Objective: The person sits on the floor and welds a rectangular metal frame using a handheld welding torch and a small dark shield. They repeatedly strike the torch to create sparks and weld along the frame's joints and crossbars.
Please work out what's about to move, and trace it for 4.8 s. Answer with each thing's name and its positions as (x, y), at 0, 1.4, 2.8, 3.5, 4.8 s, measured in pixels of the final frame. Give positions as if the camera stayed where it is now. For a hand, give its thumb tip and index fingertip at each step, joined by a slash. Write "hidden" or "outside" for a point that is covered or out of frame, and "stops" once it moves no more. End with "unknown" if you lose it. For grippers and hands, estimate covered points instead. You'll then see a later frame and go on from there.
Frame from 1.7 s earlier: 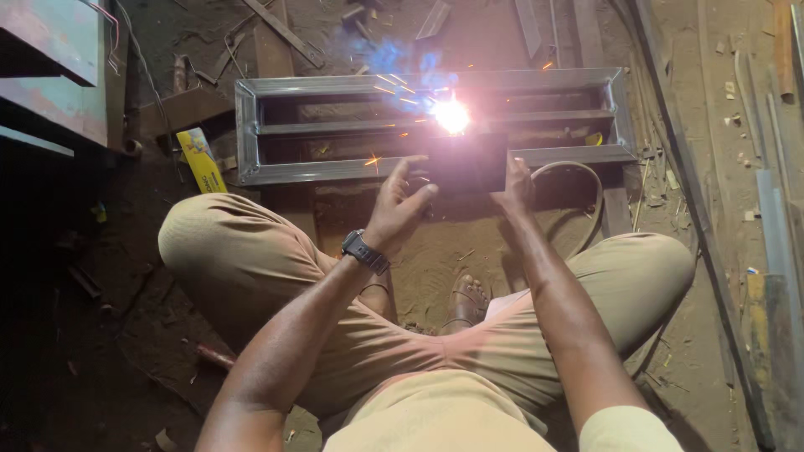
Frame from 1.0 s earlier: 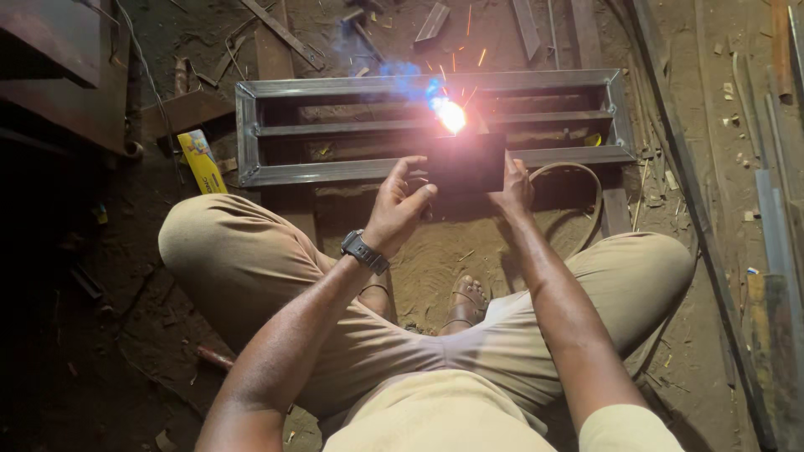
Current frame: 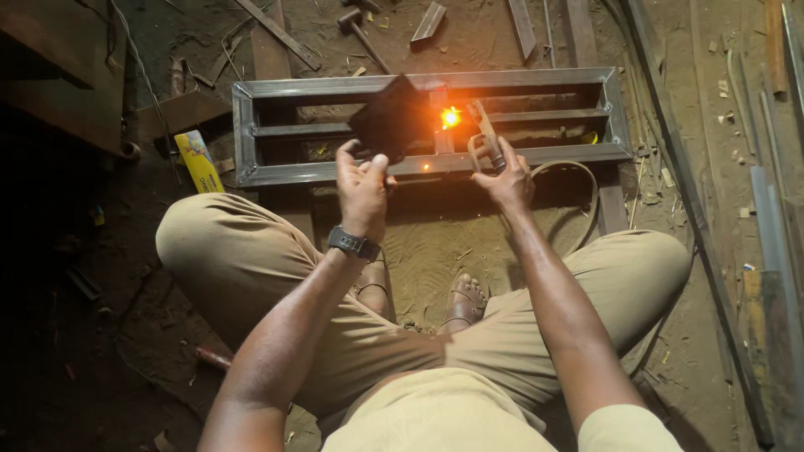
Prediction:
small dark welding shield: (391, 117) (465, 164) (441, 144) (419, 127) (458, 161)
left hand: (386, 158)/(365, 140) (432, 189)/(430, 158) (411, 173)/(399, 145) (401, 164)/(387, 140) (423, 189)/(417, 155)
right hand: (475, 178)/(505, 137) (482, 169)/(493, 151) (476, 171)/(501, 138) (472, 177)/(500, 137) (471, 165)/(484, 150)

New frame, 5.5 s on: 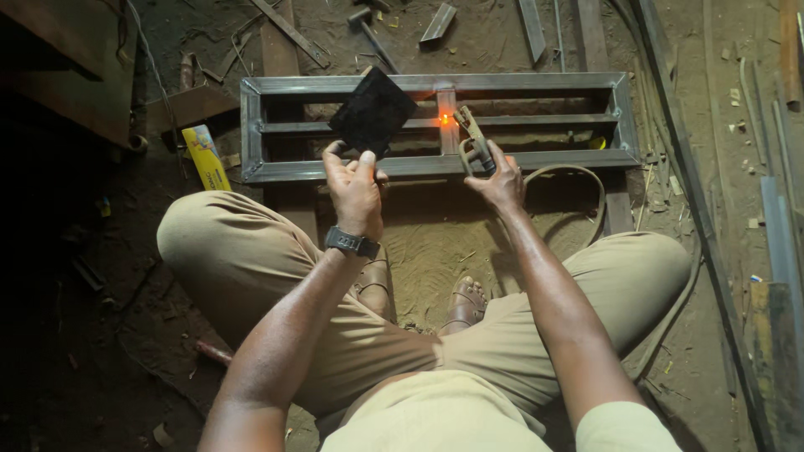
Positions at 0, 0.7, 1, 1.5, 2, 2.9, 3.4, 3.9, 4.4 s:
small dark welding shield: (373, 112) (455, 152) (451, 153) (444, 154) (446, 155) (446, 160) (441, 157) (365, 127) (453, 159)
welding torch (electrode holder): (475, 141) (480, 144) (482, 146) (486, 149) (489, 150) (482, 150) (478, 150) (471, 144) (472, 144)
left hand: (370, 153)/(349, 139) (425, 179)/(419, 156) (422, 178)/(416, 154) (417, 181)/(412, 155) (420, 180)/(414, 154) (418, 183)/(414, 158) (413, 182)/(408, 157) (367, 161)/(350, 151) (423, 183)/(417, 162)

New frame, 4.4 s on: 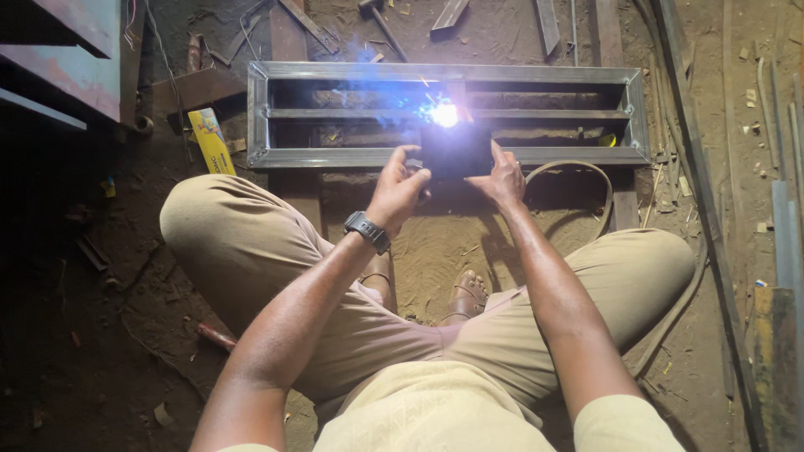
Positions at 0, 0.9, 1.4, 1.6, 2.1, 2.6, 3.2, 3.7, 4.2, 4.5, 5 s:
small dark welding shield: (456, 149) (432, 142) (410, 126) (408, 126) (461, 168) (451, 164) (439, 158) (409, 140) (406, 140) stops
welding torch (electrode holder): (475, 136) (477, 135) (484, 161) (483, 161) (493, 177) (487, 169) (480, 159) stops
left hand: (425, 173)/(420, 152) (411, 168)/(402, 147) (396, 161)/(383, 145) (396, 163)/(383, 146) (431, 183)/(428, 164) (436, 185)/(434, 165) (417, 183)/(411, 164) (399, 173)/(387, 157) (430, 192)/(426, 168) (430, 192)/(427, 168) (394, 174)/(382, 159)
right hand: (466, 181)/(489, 137) (468, 178)/(496, 136) (477, 197)/(503, 164) (475, 199)/(501, 163) (472, 202)/(497, 166) (470, 201)/(487, 162) (468, 199)/(497, 164) (469, 203)/(494, 167) (462, 203)/(488, 168) (465, 203)/(488, 165) (469, 201)/(495, 167)

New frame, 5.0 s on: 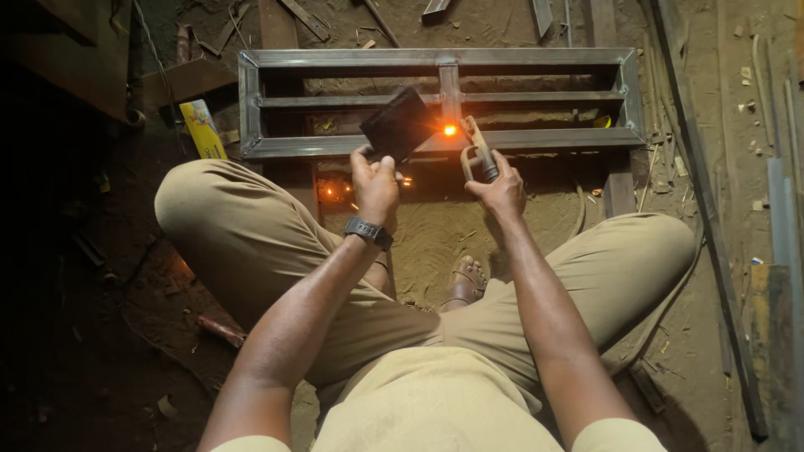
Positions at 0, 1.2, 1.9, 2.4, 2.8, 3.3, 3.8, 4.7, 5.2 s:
small dark welding shield: (400, 124) (446, 147) (440, 144) (451, 160) (398, 128) (384, 121) (400, 130) (395, 133) (424, 144)
welding torch (electrode holder): (479, 149) (486, 149) (482, 161) (478, 153) (474, 147) (471, 151) (461, 152) (463, 147) (470, 155)
left hand: (392, 160)/(380, 145) (417, 169)/(411, 151) (415, 170)/(409, 151) (422, 180)/(422, 156) (389, 162)/(376, 146) (377, 156)/(364, 144) (389, 165)/(377, 148) (384, 167)/(376, 153) (403, 172)/(397, 157)
right hand: (470, 187)/(497, 151) (470, 184)/(500, 147) (465, 188)/(490, 152) (457, 185)/(477, 147) (463, 183)/(492, 148) (462, 188)/(488, 151) (457, 189)/(481, 152) (454, 185)/(482, 149) (458, 191)/(484, 155)

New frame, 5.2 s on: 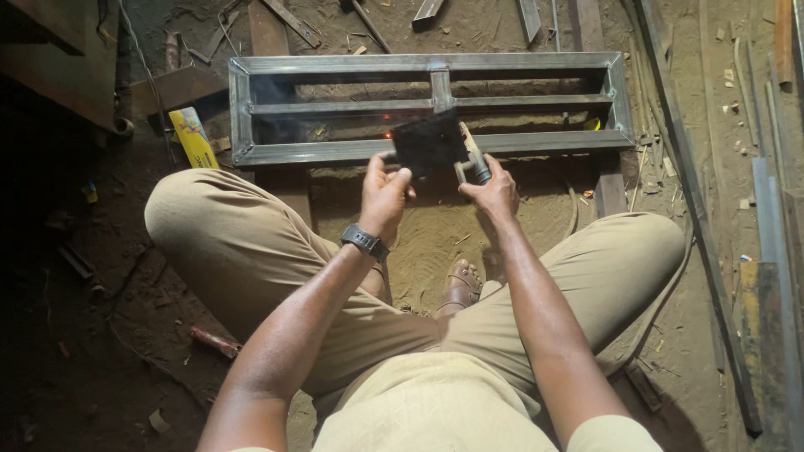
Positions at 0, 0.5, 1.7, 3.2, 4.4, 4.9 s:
small dark welding shield: (430, 143) (454, 167) (405, 134) (401, 132) hidden (401, 135)
left hand: (409, 171)/(402, 156) (424, 187)/(423, 167) (394, 168)/(384, 153) (391, 165)/(379, 151) (427, 182)/(426, 160) (393, 167)/(383, 153)

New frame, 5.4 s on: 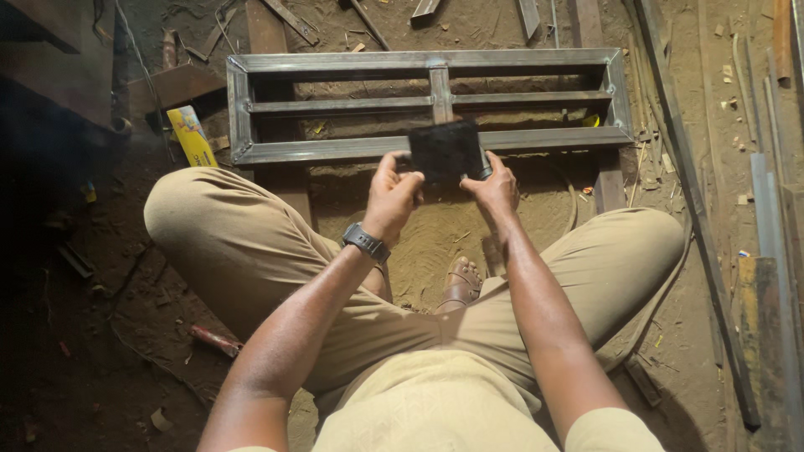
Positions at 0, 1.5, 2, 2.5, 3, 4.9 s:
small dark welding shield: (446, 151) (419, 164) (433, 169) (430, 175) hidden hidden
welding torch (electrode holder): (484, 161) (562, 125) outside (692, 118) (605, 118) hidden
left hand: (419, 176)/(414, 158) (400, 192)/(396, 171) (411, 199)/(413, 176) (412, 190)/(408, 179) (517, 132)/(532, 114) (275, 283)/(267, 277)
right hand: (464, 184)/(489, 151) (543, 141)/(553, 131) (762, 137)/(784, 133) (680, 156)/(716, 146) (614, 157)/(640, 136) (598, 108)/(629, 94)

